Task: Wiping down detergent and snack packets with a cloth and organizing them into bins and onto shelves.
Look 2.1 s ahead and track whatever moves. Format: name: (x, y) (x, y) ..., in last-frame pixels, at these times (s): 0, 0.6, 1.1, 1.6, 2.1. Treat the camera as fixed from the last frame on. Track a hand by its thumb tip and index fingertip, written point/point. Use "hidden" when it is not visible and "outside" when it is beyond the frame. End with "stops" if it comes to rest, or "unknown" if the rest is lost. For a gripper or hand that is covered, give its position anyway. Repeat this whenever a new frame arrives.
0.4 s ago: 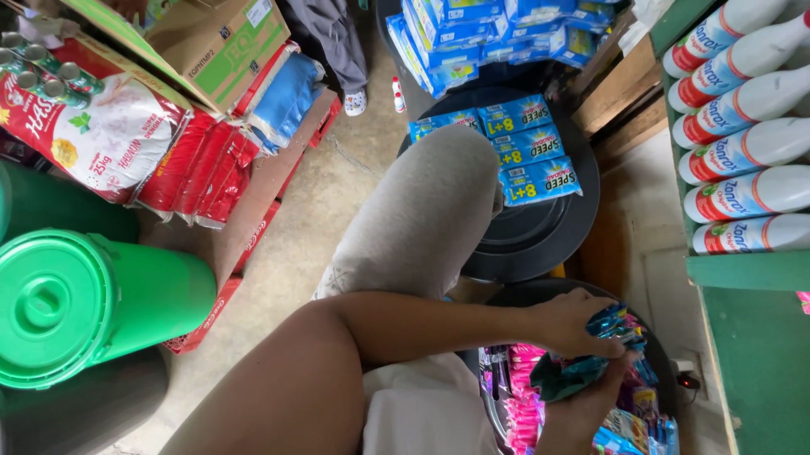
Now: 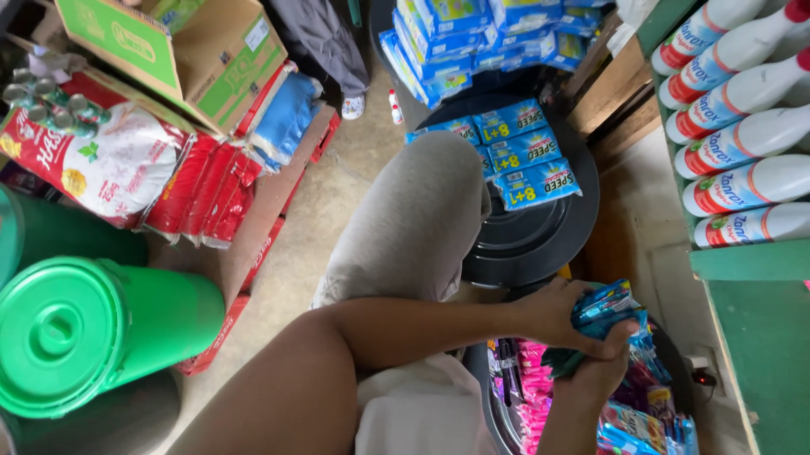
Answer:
blue and pink detergent sachets: (609, 310) (604, 263) (593, 196) (619, 201) (703, 250)
dark green cloth: (567, 358) (566, 307) (627, 228) (667, 296) (636, 364)
left hand: (606, 355)/(599, 291) (600, 295)/(580, 252) (573, 180)/(571, 168) (605, 169)/(629, 206) (698, 222)/(739, 279)
right hand: (638, 330)/(610, 304) (618, 278)/(613, 265) (631, 200)/(631, 181) (715, 296)/(700, 277) (663, 375)/(678, 361)

